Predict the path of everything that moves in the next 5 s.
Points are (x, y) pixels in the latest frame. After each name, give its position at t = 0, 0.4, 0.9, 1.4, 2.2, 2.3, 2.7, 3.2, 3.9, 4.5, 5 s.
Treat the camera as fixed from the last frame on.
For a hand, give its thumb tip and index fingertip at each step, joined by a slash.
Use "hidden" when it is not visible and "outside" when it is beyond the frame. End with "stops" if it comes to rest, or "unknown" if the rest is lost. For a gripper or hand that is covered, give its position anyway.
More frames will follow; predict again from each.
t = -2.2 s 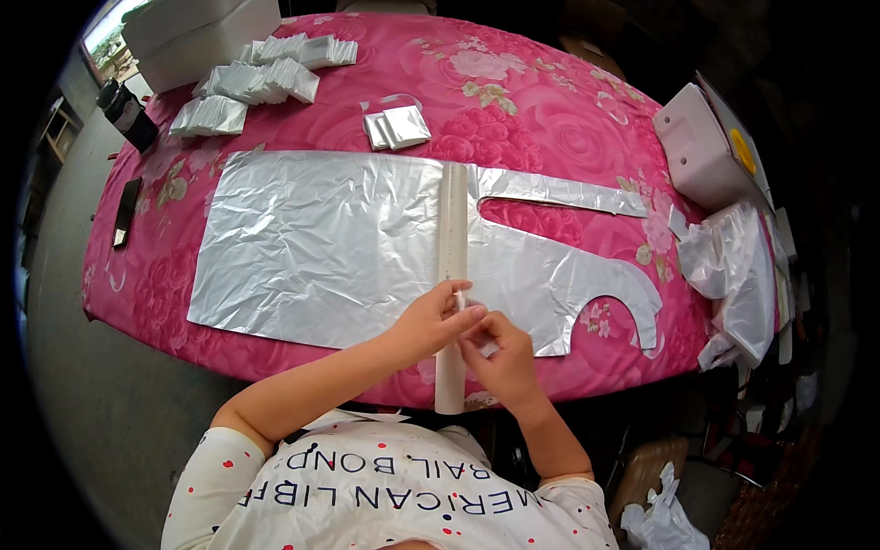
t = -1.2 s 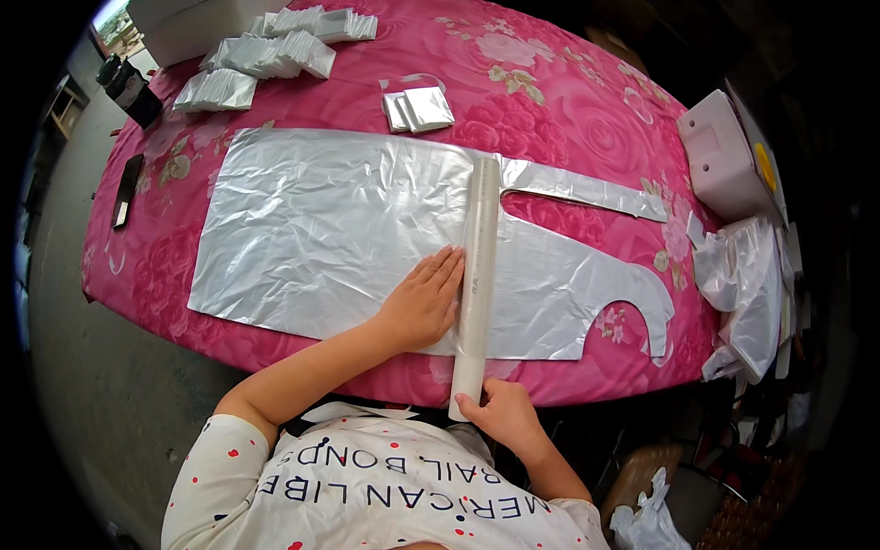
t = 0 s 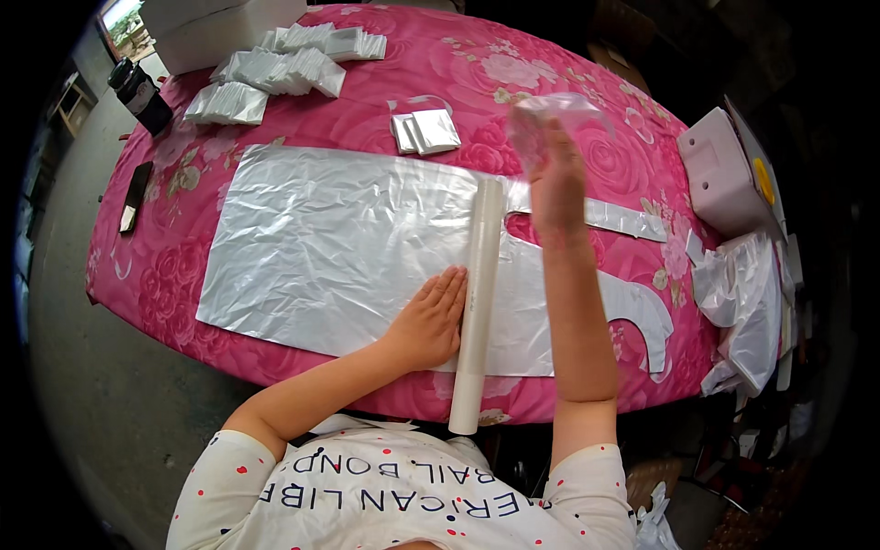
cream plastic tube: (477, 302) (477, 302) (480, 301) (335, 263) (245, 243) (260, 243) (330, 223) (356, 333) (347, 350) (399, 369) (412, 290)
thin white plastic apron: (406, 258) (368, 248) (360, 252) (286, 245) (240, 236) (255, 231) (328, 200) (372, 308) (392, 290) (436, 264) (422, 264)
left hand: (459, 324)/(463, 282) (462, 312)/(473, 276) (449, 174)/(471, 200) (241, 192)/(269, 189) (252, 349)/(215, 313) (260, 354)/(243, 318) (289, 326)/(340, 317) (322, 398)/(346, 402) (301, 432)/(320, 423) (303, 402)/(315, 372) (400, 393)/(415, 330)
right hand: (553, 118)/(527, 111) (259, 250)/(279, 209) (491, 331)/(495, 286) (275, 408)/(235, 364) (235, 233)/(255, 188) (236, 233)/(270, 197) (289, 220)/(308, 196) (434, 193)/(436, 190) (456, 209)/(460, 219) (492, 181)/(494, 189) (455, 183)/(457, 179)

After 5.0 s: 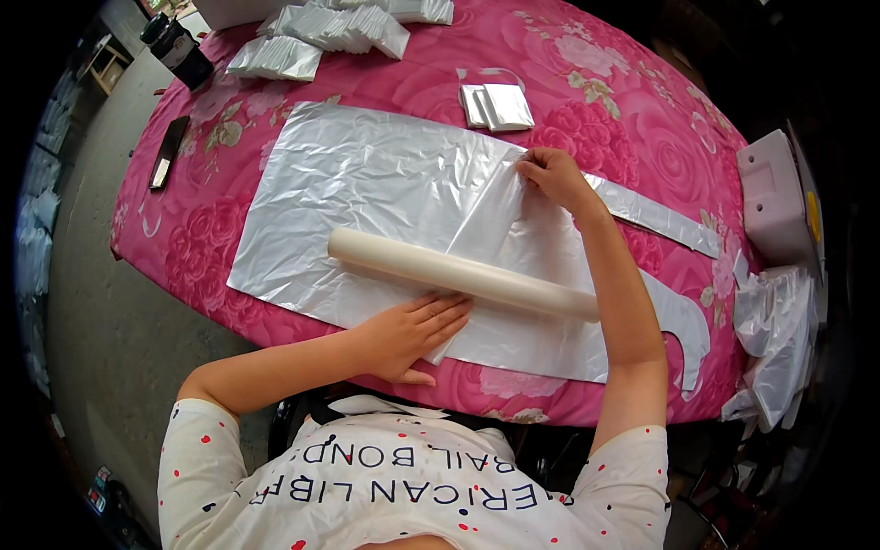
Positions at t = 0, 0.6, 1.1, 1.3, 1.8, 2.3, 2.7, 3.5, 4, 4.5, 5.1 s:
cream plastic tube: (465, 275) (472, 259) (500, 177) stops
thin white plastic apron: (477, 247) (472, 276) (462, 272) (462, 275) (463, 278) (476, 251) (481, 240) (462, 282) (462, 250) (465, 254) (460, 260)
left hand: (439, 382)/(463, 318) (458, 405)/(470, 340) (416, 388)/(450, 358) (417, 370)/(450, 353) (434, 344)/(466, 321) (453, 277)/(449, 236) (468, 312)/(471, 253) (434, 316)/(461, 293) (439, 272)/(436, 232) (479, 272)/(471, 215) (462, 298)/(443, 228)
right hand: (517, 165)/(519, 161) (496, 276)/(490, 240) (505, 243)/(493, 213) (488, 311)/(460, 288) (482, 323)/(465, 299) (490, 271)/(485, 278) (489, 265)/(500, 251) (482, 308)/(471, 296) (484, 262)/(484, 269) (483, 253)/(488, 269) (470, 268)/(487, 235)

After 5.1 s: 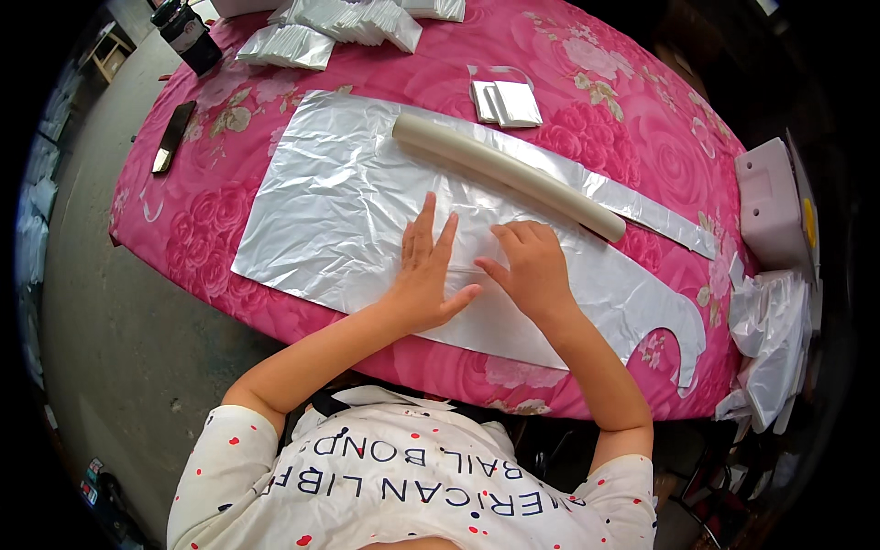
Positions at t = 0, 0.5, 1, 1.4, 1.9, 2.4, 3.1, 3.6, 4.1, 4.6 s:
cream plastic tube: (510, 172) (510, 172) (510, 172) (510, 172) (513, 188) (520, 258) (540, 285) (552, 289) (542, 290) (544, 299)
thin white plastic apron: (472, 250) (350, 336) (381, 323) (526, 102) stops
thin white plastic apron: (406, 217) (406, 217) (406, 217) (406, 217) (406, 217) (406, 217) (485, 237) (505, 244) (458, 232) (481, 237)
left hand: (470, 289)/(455, 219) (334, 376)/(352, 380) (358, 377)/(357, 357) (366, 376)/(366, 353) (417, 354)/(422, 332) (523, 346)/(532, 283) (541, 373)/(553, 321) (552, 330)/(550, 325) (319, 199)/(328, 183) (518, 308)/(535, 260)
right hand: (479, 260)/(497, 229) (329, 360)/(336, 296) (404, 300)/(406, 292) (529, 112)/(540, 121) (574, 256)/(585, 225) (552, 323)/(569, 288) (686, 348)/(688, 348) (526, 362)/(537, 348) (506, 397)/(527, 397) (521, 380)/(531, 383)

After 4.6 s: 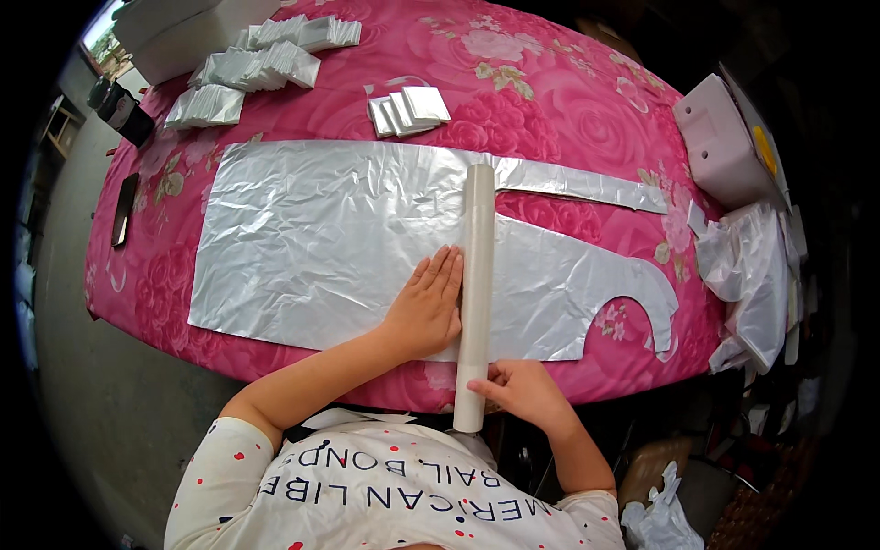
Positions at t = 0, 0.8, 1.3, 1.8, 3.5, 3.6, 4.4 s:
cream plastic tube: (476, 294) (472, 292) (472, 292) (472, 292) (469, 294) (470, 294) (248, 286)
thin white plastic apron: (401, 247) (397, 246) (360, 247) (350, 250) (336, 246) (337, 246) (259, 248)
left hand: (454, 309)/(460, 258) (452, 312)/(458, 261) (367, 242)/(349, 205) (347, 232)/(343, 218) (364, 288)/(358, 220) (363, 299)/(358, 234) (193, 327)/(192, 284)
right hand: (472, 380)/(488, 381) (629, 165)/(623, 145) (317, 282)/(315, 201) (351, 271)/(353, 163) (479, 325)/(494, 265) (478, 326)/(493, 266) (280, 345)/(254, 306)

